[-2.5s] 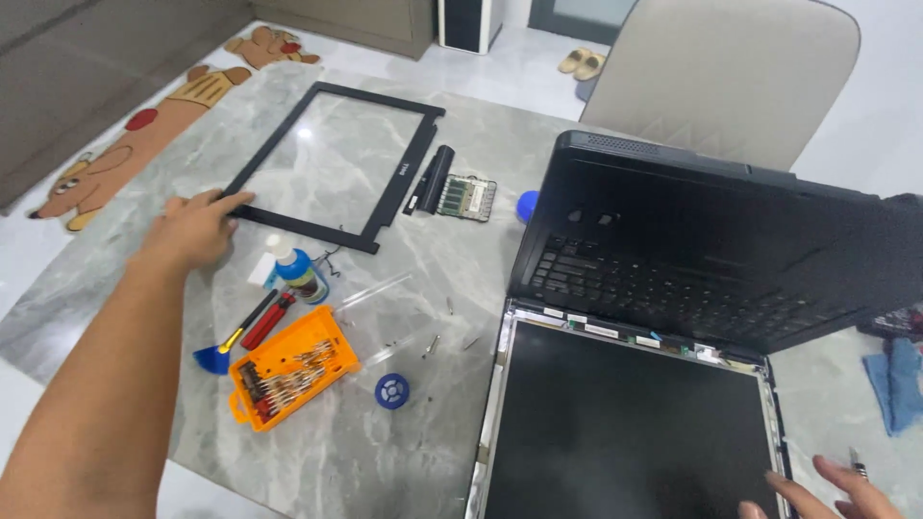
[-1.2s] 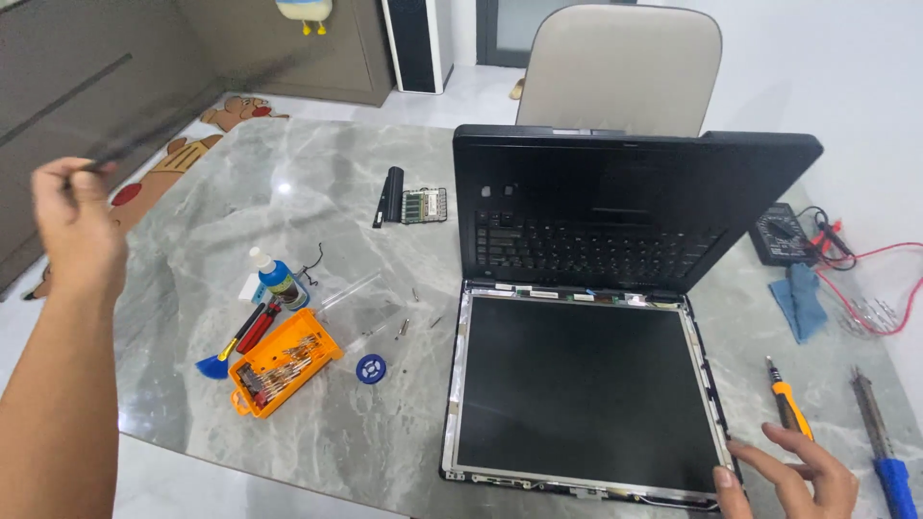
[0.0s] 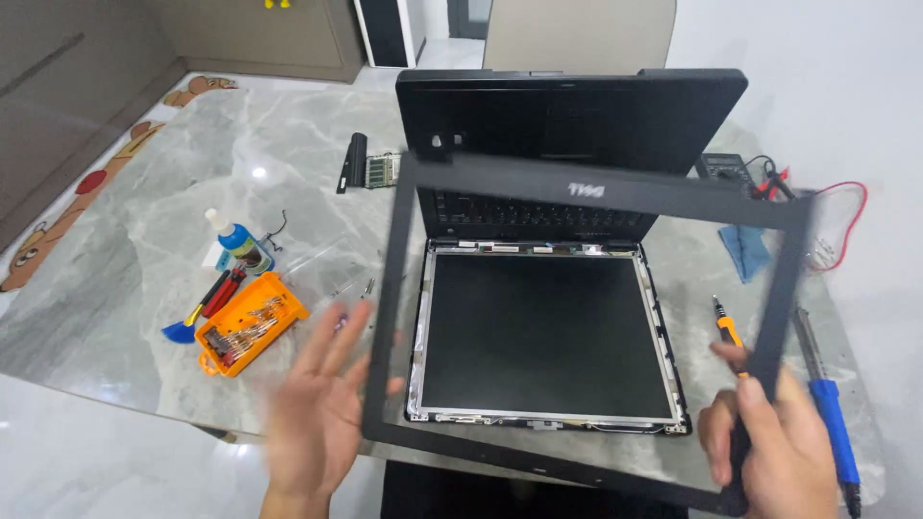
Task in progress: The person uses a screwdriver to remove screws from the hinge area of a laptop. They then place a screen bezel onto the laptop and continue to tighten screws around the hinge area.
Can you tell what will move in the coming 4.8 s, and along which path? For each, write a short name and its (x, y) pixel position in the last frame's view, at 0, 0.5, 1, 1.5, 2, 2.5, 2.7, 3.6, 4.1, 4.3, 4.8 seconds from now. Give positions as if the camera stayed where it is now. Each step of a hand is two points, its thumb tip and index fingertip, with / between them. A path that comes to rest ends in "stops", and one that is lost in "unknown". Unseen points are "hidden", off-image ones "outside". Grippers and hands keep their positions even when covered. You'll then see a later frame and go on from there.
black Dell screen bezel: (584, 334) (541, 370) (543, 369) (537, 363) stops
orange and black screwdriver: (728, 330) (728, 330) (728, 330) (728, 266) (684, 219) (670, 229) (671, 228) (655, 224) stops
left hand: (300, 378)/(338, 307) (417, 364)/(411, 339) (419, 369)/(413, 343) (412, 356)/(412, 334) (534, 292)/(549, 263) (534, 308)/(549, 274) stops
right hand: (741, 378)/(715, 344) (666, 382)/(677, 357) (713, 348)/(741, 321) (722, 265)/(753, 250) (680, 211)/(720, 190) (665, 217)/(691, 199) (665, 217)/(693, 199) (657, 204)/(667, 197) (661, 203)/(676, 199) (668, 206)/(672, 200) (653, 204)/(673, 203)

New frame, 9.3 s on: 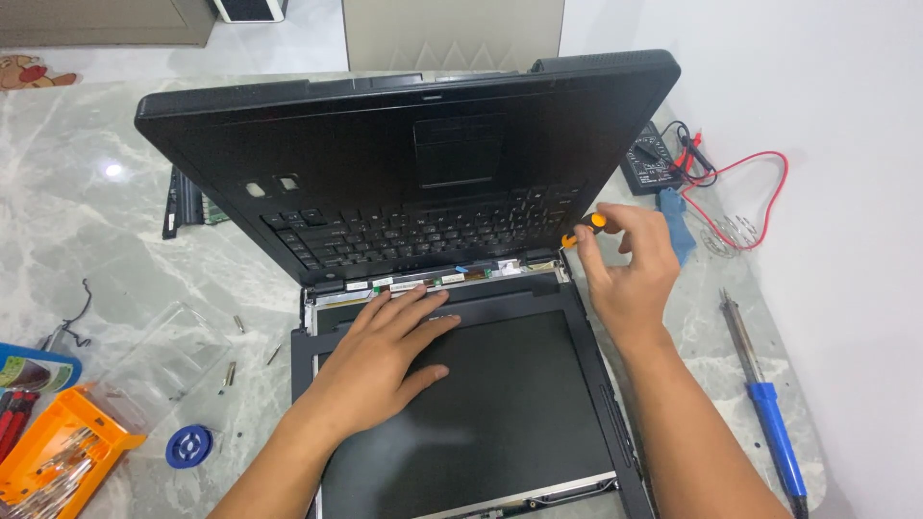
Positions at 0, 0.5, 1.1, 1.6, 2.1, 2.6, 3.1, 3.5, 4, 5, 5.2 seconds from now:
orange and black screwdriver: (581, 232) (582, 230) (580, 232) (583, 230) (581, 228) (582, 228) (593, 226) (515, 261) (474, 293) (498, 278) (484, 287)
left hand: (445, 370)/(457, 320) (445, 370)/(458, 320) (445, 370)/(458, 321) (445, 370)/(458, 320) (446, 370)/(457, 320) (444, 370)/(456, 320) (444, 370)/(456, 321) (418, 323)/(421, 297) (405, 312)/(398, 290) (246, 403)/(241, 396) (257, 424)/(256, 418)
right hand: (584, 225)/(600, 211) (597, 231)/(601, 209) (585, 225)/(596, 217) (596, 230)/(602, 209) (597, 229)/(604, 210) (600, 227)/(604, 208) (619, 227)/(635, 211) (556, 263)/(567, 251) (525, 293)/(531, 276) (538, 280)/(550, 269) (528, 285)/(543, 273)

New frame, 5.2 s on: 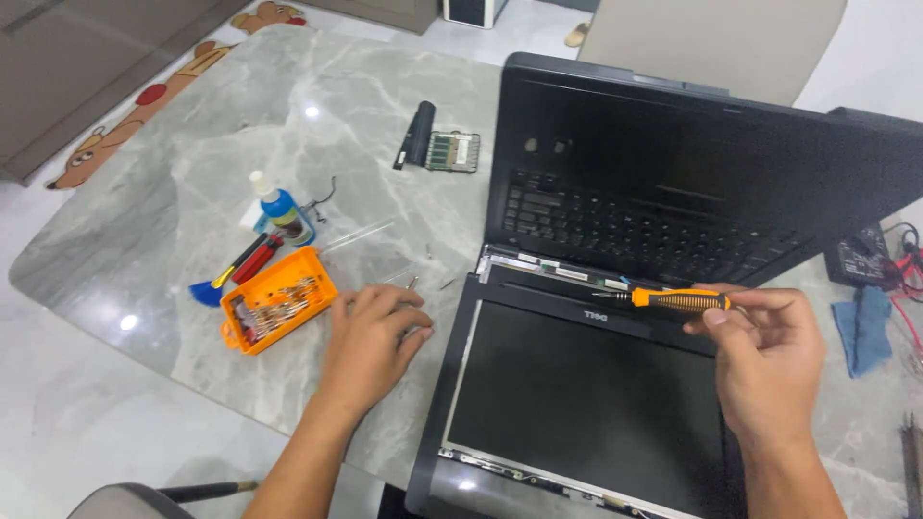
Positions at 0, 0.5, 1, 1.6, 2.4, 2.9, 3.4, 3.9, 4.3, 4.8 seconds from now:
orange and black screwdriver: (663, 298) (539, 249) (498, 227) (499, 222) (497, 222) (496, 221) (486, 227) (496, 221) (484, 222) (489, 226)
left hand: (427, 331)/(427, 327) (398, 268)/(406, 254) (491, 195)/(496, 170) (490, 202)/(496, 184) (485, 211)/(493, 186) stops
right hand: (711, 312)/(734, 306) (551, 257)/(554, 232) (511, 234)/(508, 215) (510, 225)/(509, 205) (508, 224)/(506, 205) (504, 223)/(505, 205) (488, 210)/(494, 201) (499, 208)/(513, 206) (491, 215)/(482, 203) (493, 210)/(502, 201)

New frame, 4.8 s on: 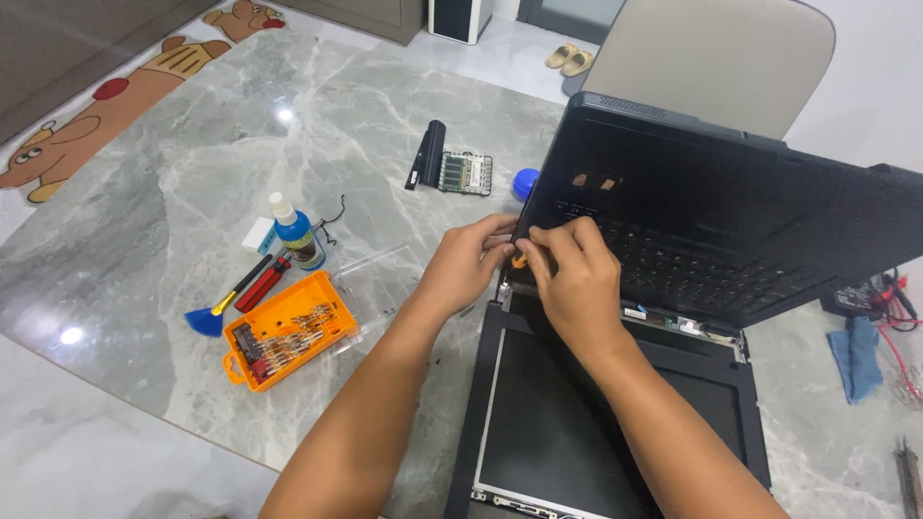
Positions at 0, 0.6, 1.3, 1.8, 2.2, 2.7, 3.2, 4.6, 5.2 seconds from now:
left hand: (509, 245)/(519, 217) (511, 255)/(515, 252) (517, 261)/(518, 256) stops

